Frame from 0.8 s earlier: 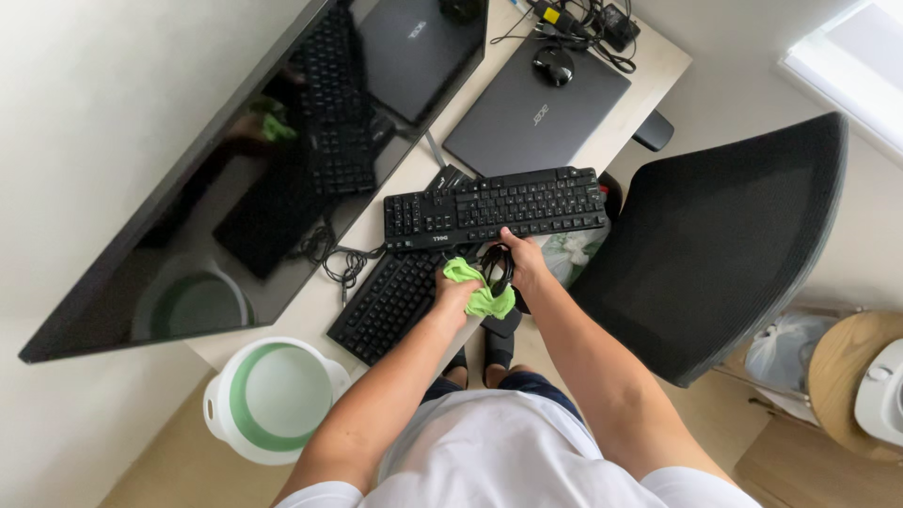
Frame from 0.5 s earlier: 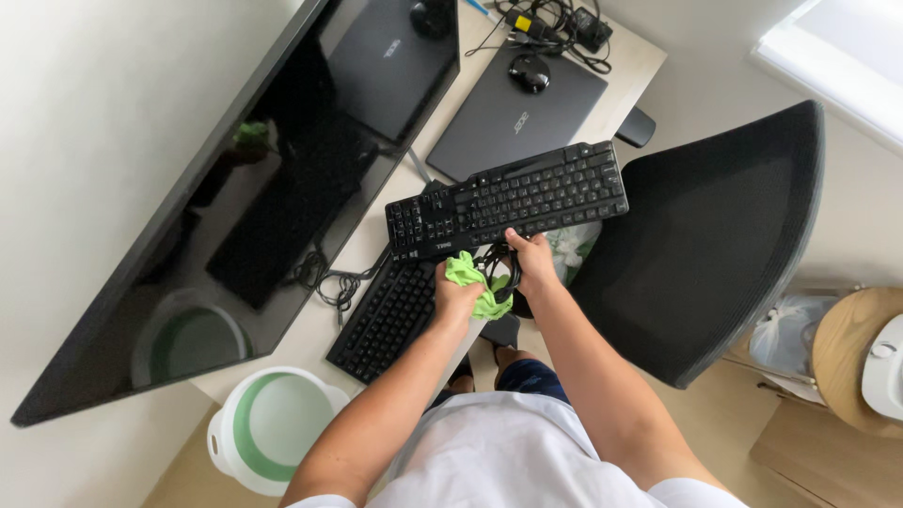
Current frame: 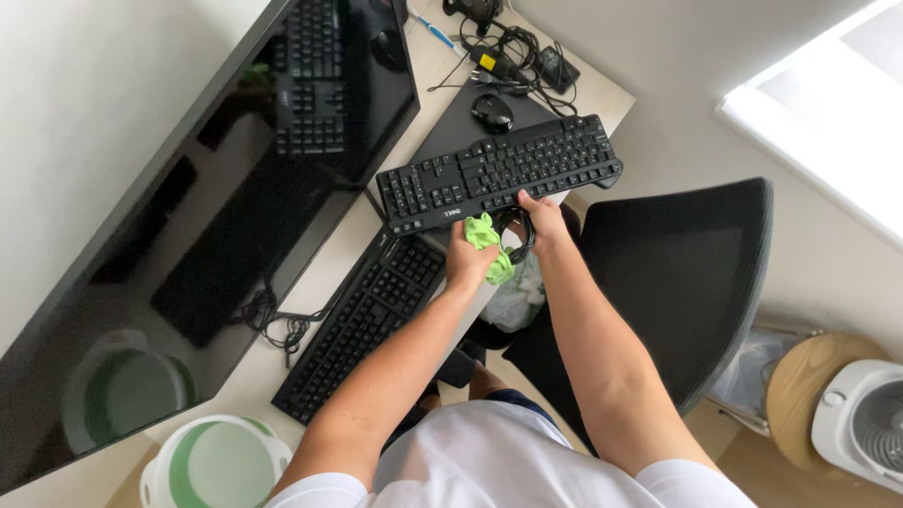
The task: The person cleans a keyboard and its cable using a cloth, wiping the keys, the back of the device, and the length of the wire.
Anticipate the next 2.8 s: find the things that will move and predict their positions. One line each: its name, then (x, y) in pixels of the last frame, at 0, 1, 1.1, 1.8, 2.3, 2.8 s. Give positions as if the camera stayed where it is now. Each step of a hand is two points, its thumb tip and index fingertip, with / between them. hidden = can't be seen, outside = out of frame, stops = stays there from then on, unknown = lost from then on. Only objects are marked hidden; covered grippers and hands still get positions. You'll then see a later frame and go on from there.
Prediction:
black Dell keyboard with coiled cable: (498, 174) (485, 177) (483, 179) (491, 204) stops
green cloth: (488, 247) (461, 254) (443, 265) (331, 421) (352, 422) (345, 426)
black Genius keyboard: (360, 325) (360, 325) (360, 325) (374, 352) (380, 352) (392, 358)
left hand: (495, 243)/(476, 222) (465, 248)/(443, 231) (447, 262)/(428, 245) (333, 414)/(316, 410) (349, 417)/(326, 417) (338, 415)/(319, 420)
right hand: (523, 191)/(518, 193) (516, 193)/(528, 201) (516, 198)/(536, 195) (425, 293)/(430, 266) (428, 287)/(449, 253) (455, 270)/(461, 267)

